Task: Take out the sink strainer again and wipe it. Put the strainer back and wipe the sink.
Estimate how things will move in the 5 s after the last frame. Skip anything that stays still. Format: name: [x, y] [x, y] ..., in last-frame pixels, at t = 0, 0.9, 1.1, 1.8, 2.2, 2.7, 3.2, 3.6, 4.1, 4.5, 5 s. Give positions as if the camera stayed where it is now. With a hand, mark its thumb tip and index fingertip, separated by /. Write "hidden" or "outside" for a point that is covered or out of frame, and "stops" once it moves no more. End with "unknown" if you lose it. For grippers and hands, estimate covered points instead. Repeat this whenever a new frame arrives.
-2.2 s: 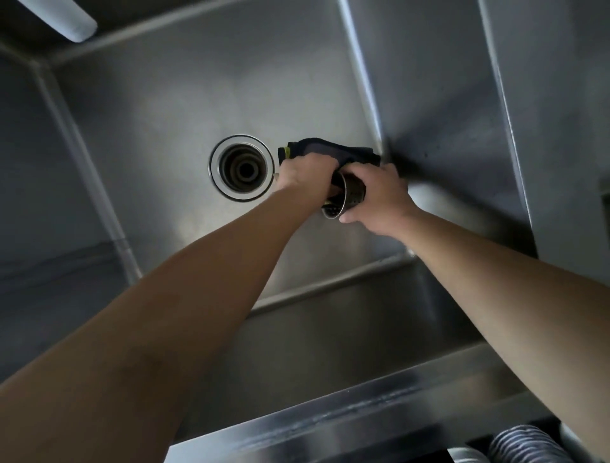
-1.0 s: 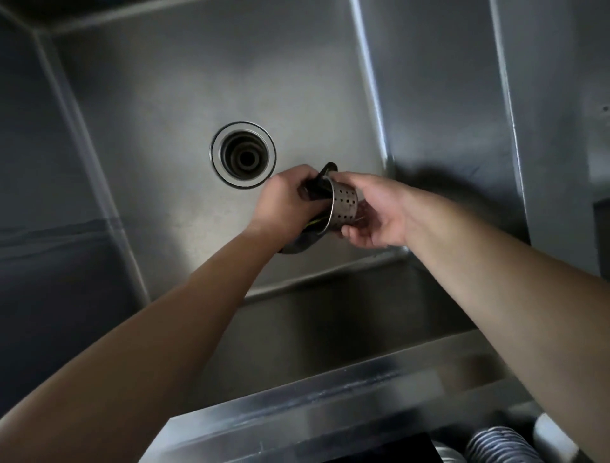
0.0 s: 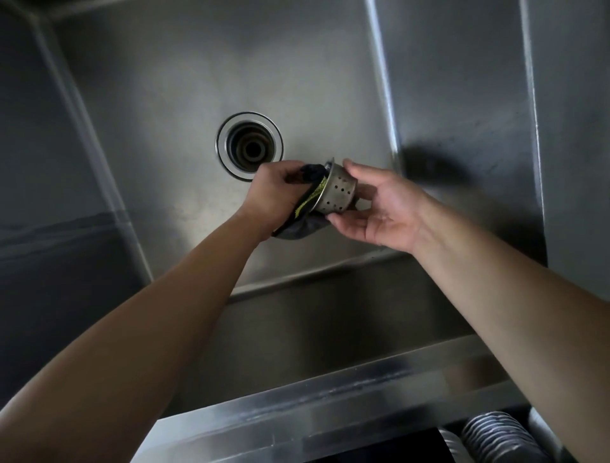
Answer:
perforated metal sink strainer: [335, 189] [310, 198] [315, 200] [312, 191] [333, 191] [296, 167] [254, 155] [251, 150] stops
dark gray and yellow cloth: [305, 205] [301, 226] [306, 227] [297, 164] [304, 190] [301, 230] [301, 230] [301, 230] [312, 221] [218, 220] hidden
left hand: [319, 188]/[322, 182] [284, 163]/[310, 190] [288, 173]/[302, 185] [254, 152]/[292, 178] [284, 157]/[302, 164] [271, 168]/[278, 168] [235, 165]/[241, 146] [222, 164]/[229, 139] [283, 219]/[280, 210] [243, 225]/[230, 208] unknown
right hand: [337, 166]/[331, 188] [307, 222]/[312, 176] [304, 195]/[319, 194] [313, 215]/[308, 177] [329, 173]/[335, 195] [313, 203]/[292, 158] [280, 161]/[266, 150] [271, 141]/[269, 143] [347, 228]/[342, 215] [385, 250]/[381, 212] unknown

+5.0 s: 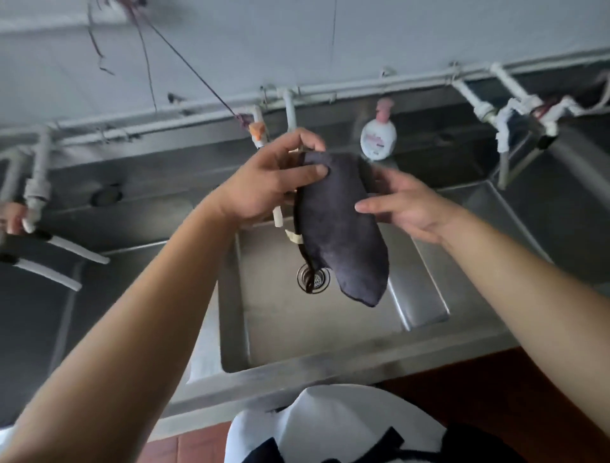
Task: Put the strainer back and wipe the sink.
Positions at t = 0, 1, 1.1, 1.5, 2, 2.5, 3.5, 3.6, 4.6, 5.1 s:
dark gray and yellow cloth: [338, 224] [400, 290] [410, 289] [456, 288] [455, 290] [546, 294] [466, 368] [465, 365] [438, 342] [377, 317]
left hand: [324, 172]/[322, 158] [334, 279]/[297, 245] [345, 288]/[303, 255] [382, 278]/[398, 290] [409, 284]/[385, 267] [482, 279]/[479, 268] [424, 397]/[428, 376] [426, 386]/[427, 368] [439, 369]/[427, 328] [372, 324]/[369, 317]
right hand: [355, 213]/[348, 180] [410, 257]/[404, 253] [417, 258]/[410, 256] [461, 248]/[441, 239] [485, 263]/[481, 253] [569, 263]/[568, 245] [500, 380]/[500, 372] [499, 371]/[497, 364] [456, 354]/[443, 327] [387, 304]/[390, 299]

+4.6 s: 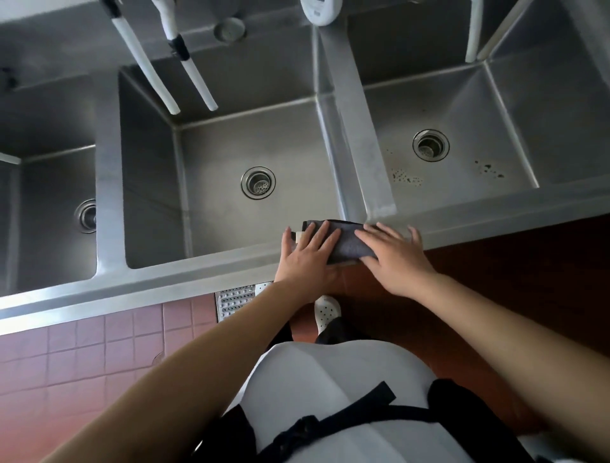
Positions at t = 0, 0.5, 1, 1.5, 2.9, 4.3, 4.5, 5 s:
dark gray and yellow cloth: [340, 242] [274, 217] [210, 128] [218, 151] [311, 188] [298, 114] [299, 112] [300, 125]
left hand: [340, 267]/[337, 228] [274, 223]/[273, 216] [206, 132]/[211, 131] [238, 153]/[226, 140] [325, 201]/[325, 179] [314, 126]/[316, 105] [302, 129]/[315, 106] [310, 141]/[317, 111]
right hand: [360, 253]/[356, 227] [282, 200]/[291, 196] [279, 203]/[287, 201] [289, 207]/[299, 189] [333, 143]/[333, 122] [346, 141]/[344, 116] stops

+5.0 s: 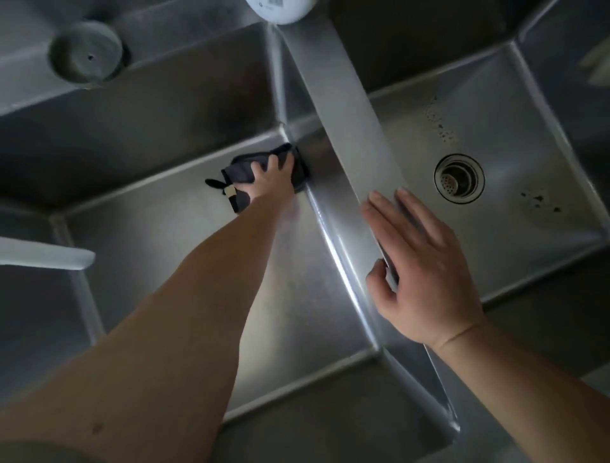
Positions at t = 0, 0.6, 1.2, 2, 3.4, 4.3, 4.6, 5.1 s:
dark gray and yellow cloth: [264, 176] [313, 340] [288, 434] hidden [477, 141] [397, 156] [377, 122] [388, 150]
left hand: [285, 199]/[287, 150] [334, 369]/[348, 349] [294, 432]/[326, 409] unknown
right hand: [382, 258]/[367, 204] [367, 340]/[376, 285] outside/[451, 443] unknown

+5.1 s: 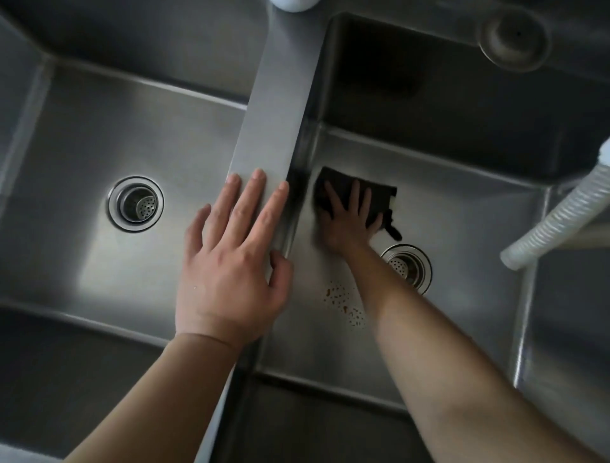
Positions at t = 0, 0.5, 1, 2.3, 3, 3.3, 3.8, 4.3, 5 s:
dark gray and yellow cloth: [356, 200] [354, 169] [328, 338] [305, 372] [428, 453] outside [550, 367] [484, 211] [450, 204]
left hand: [273, 254]/[277, 185] [271, 257]/[273, 184] [277, 260]/[276, 183] [270, 257]/[279, 182] [308, 291]/[334, 242] outside/[546, 402] [541, 367]/[545, 338] [478, 269]/[480, 245] [467, 204]/[437, 180]
right hand: [321, 207]/[329, 183] [317, 169]/[328, 136] [322, 380]/[300, 352] [285, 392]/[280, 371] [440, 447]/[425, 418] outside outside outside outside

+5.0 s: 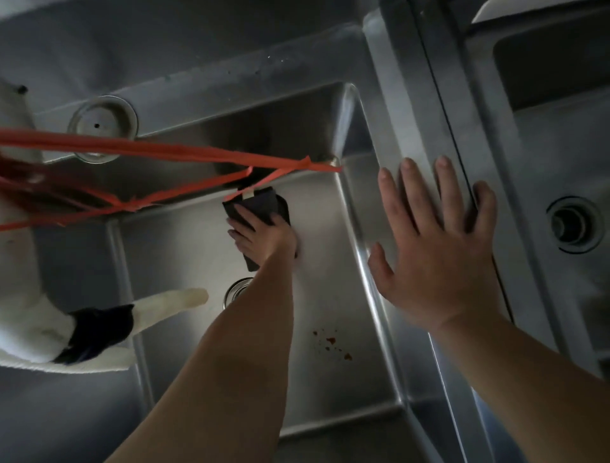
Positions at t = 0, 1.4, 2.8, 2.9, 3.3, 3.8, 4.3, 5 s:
dark gray and yellow cloth: [259, 223] [329, 351] [290, 301] [309, 318] [351, 384] [253, 434] outside outside
left hand: [273, 216]/[236, 210] [338, 366]/[354, 334] [316, 302]/[303, 270] [334, 322]/[325, 287] [361, 415]/[382, 392] [262, 443]/[278, 411] outside outside
right hand: [381, 239]/[398, 169] [376, 297]/[377, 246] outside outside outside outside outside outside/[231, 439]

